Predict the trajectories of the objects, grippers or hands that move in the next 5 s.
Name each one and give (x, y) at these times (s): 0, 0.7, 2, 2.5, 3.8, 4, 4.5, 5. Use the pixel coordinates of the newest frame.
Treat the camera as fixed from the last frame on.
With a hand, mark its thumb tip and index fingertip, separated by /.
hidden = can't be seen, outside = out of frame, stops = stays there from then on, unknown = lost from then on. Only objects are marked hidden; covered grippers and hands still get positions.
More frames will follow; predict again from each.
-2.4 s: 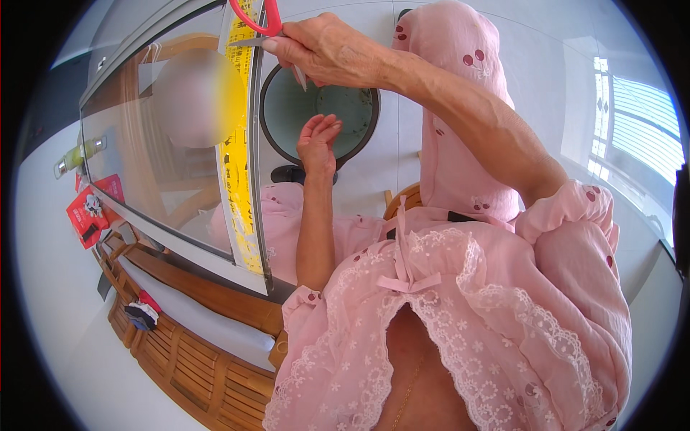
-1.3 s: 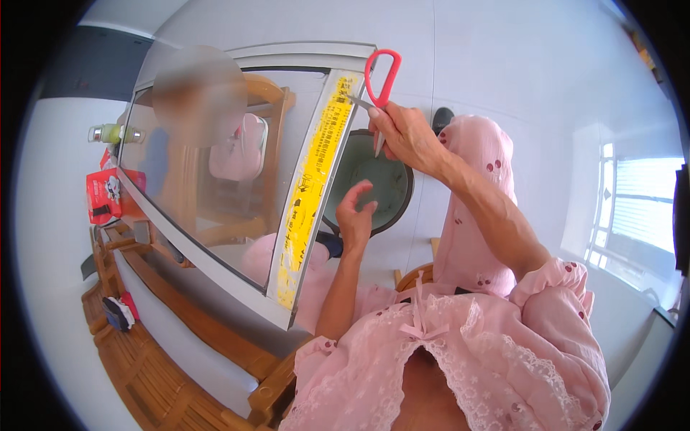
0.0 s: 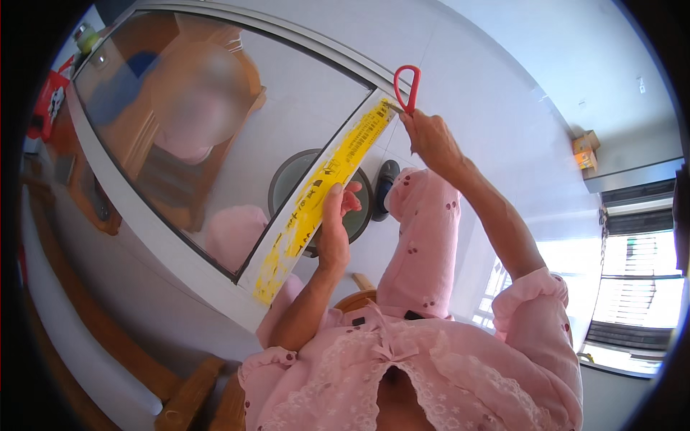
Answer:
red-handled scissors: (408, 108) (402, 127) (392, 133) (410, 98) (407, 115) (414, 111) (418, 94) (410, 85)
left hand: (333, 186)/(345, 175) (343, 177)/(355, 170) stops
right hand: (398, 130)/(402, 128) (398, 144)/(403, 148) (400, 149)/(399, 139) (402, 115)/(409, 121) (403, 148)/(401, 138) (406, 139)/(411, 135) (412, 100)/(418, 116) (409, 93)/(423, 98)

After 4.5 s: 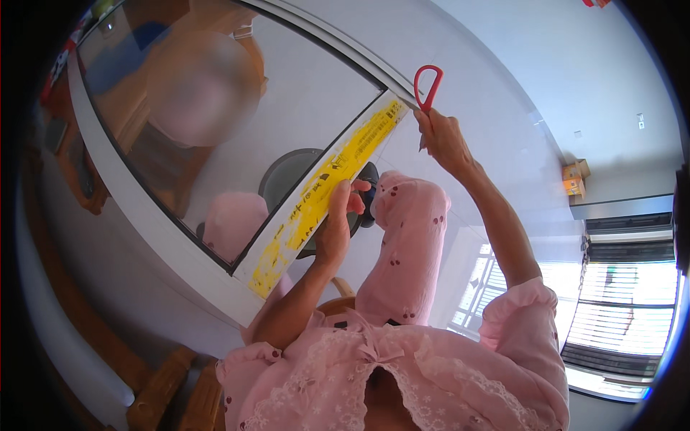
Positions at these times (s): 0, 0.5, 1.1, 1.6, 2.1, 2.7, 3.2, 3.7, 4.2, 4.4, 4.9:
red-handled scissors: (424, 108) (416, 98) (421, 107) (406, 128) (417, 108) (402, 130) (405, 134) (391, 147) (405, 123) (375, 157) (379, 135)
right hand: (417, 112)/(420, 129) (415, 105)/(427, 112) (416, 110)/(421, 130) (402, 131)/(408, 151) (410, 109)/(418, 125) (397, 134)/(402, 148) (400, 137)/(407, 150) (387, 150)/(396, 160) (396, 161)/(394, 142) (382, 181)/(370, 157) (370, 160)/(377, 156)

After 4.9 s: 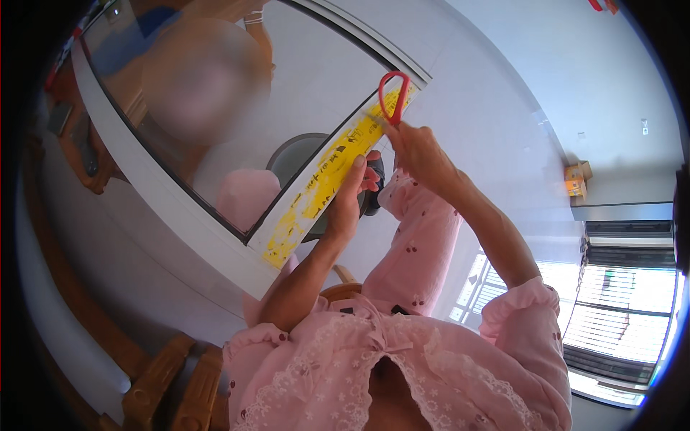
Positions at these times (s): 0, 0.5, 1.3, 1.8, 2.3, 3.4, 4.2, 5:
red-handled scissors: (392, 121) (376, 138) (373, 139) (382, 132) (391, 118) (392, 112) (383, 119) (383, 122)
right hand: (383, 145)/(389, 142) (374, 156)/(373, 143) (379, 156)/(378, 148) (387, 152)/(382, 140) (391, 145)/(385, 134) (387, 138)/(388, 133) (381, 149)/(382, 141) (378, 152)/(381, 144)

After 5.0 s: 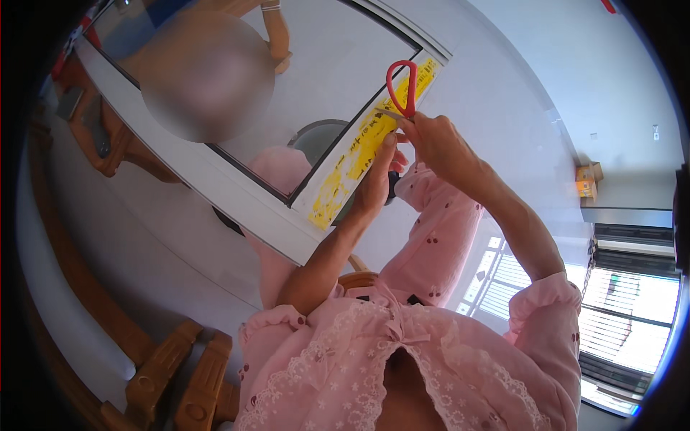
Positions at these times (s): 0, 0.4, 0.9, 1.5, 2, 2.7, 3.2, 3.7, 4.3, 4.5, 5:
red-handled scissors: (408, 112) (396, 126) (414, 112) (418, 96) (406, 116) (387, 168) (453, 118) (450, 78) (448, 77) (431, 101) (448, 70)
left hand: (386, 136)/(401, 133) (384, 138)/(398, 132) (388, 136)/(395, 126) (395, 150)/(397, 141) (379, 152)/(385, 141) (375, 168)/(374, 148) (337, 177)/(338, 163) (366, 186)/(365, 169) (350, 181)/(361, 165) (348, 181)/(359, 164) (352, 179)/(364, 165)
right hand: (402, 142)/(405, 134) (401, 149)/(404, 139) (403, 122)/(414, 129) (413, 100)/(419, 122) (403, 121)/(412, 144) (388, 181)/(400, 177) (446, 122)/(444, 138) (444, 76)/(444, 99) (438, 89)/(442, 99) (430, 105)/(432, 110) (442, 105)/(441, 95)

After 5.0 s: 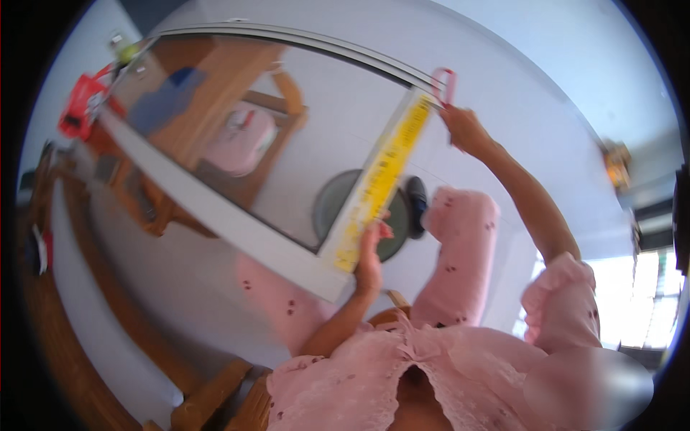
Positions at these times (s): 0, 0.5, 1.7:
red-handled scissors: (445, 102) (434, 134) (454, 113)
right hand: (447, 139)/(444, 129) (430, 139)/(432, 140) (446, 141)/(445, 135)

